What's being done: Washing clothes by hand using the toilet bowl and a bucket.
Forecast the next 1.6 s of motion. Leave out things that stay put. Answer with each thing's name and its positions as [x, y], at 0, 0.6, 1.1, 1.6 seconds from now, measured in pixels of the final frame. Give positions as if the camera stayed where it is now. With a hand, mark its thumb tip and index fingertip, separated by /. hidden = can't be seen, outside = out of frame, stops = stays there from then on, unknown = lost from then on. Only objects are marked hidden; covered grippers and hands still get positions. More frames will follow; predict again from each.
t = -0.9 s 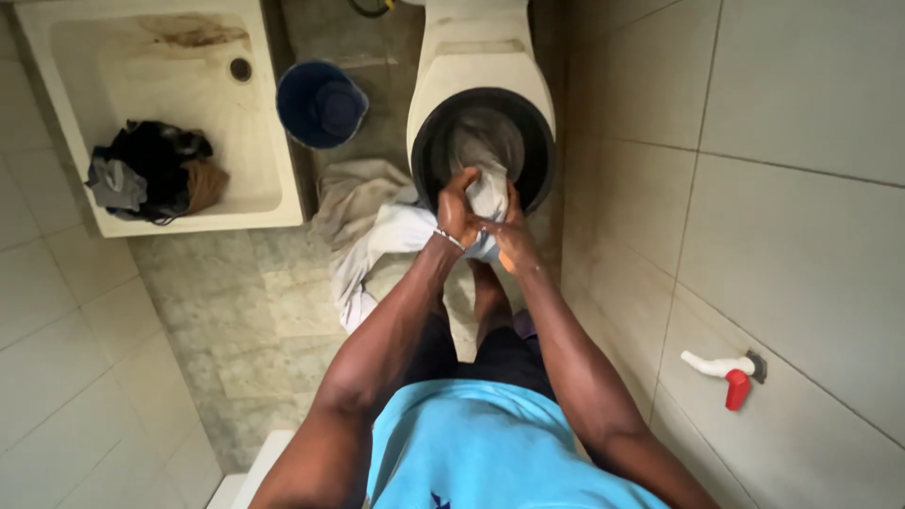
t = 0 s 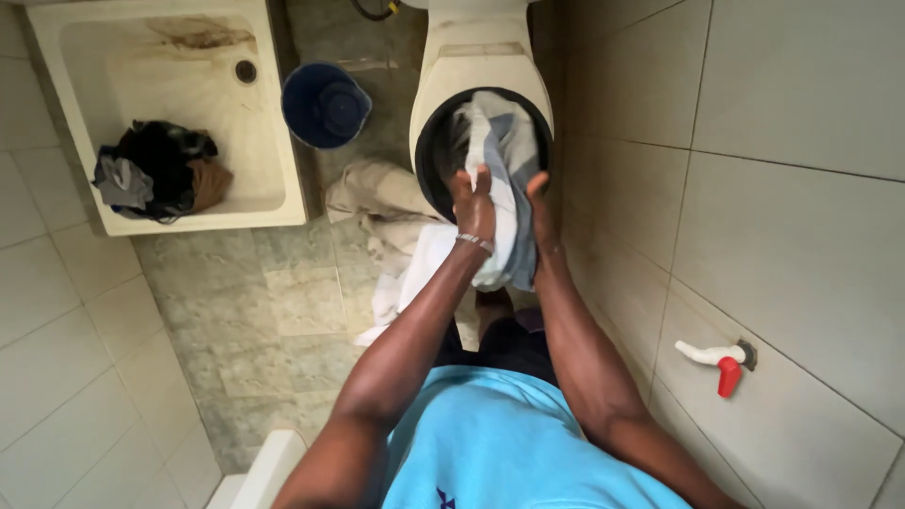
large white, blue and beige cloth: [488, 198] [483, 208] [479, 226] [476, 214]
left hand: [481, 169]/[479, 171] [480, 181]/[477, 165] [479, 180]/[476, 177] [481, 180]/[496, 153]
right hand: [508, 197]/[499, 192] [489, 199]/[486, 154] [479, 218]/[483, 197] [478, 199]/[500, 162]

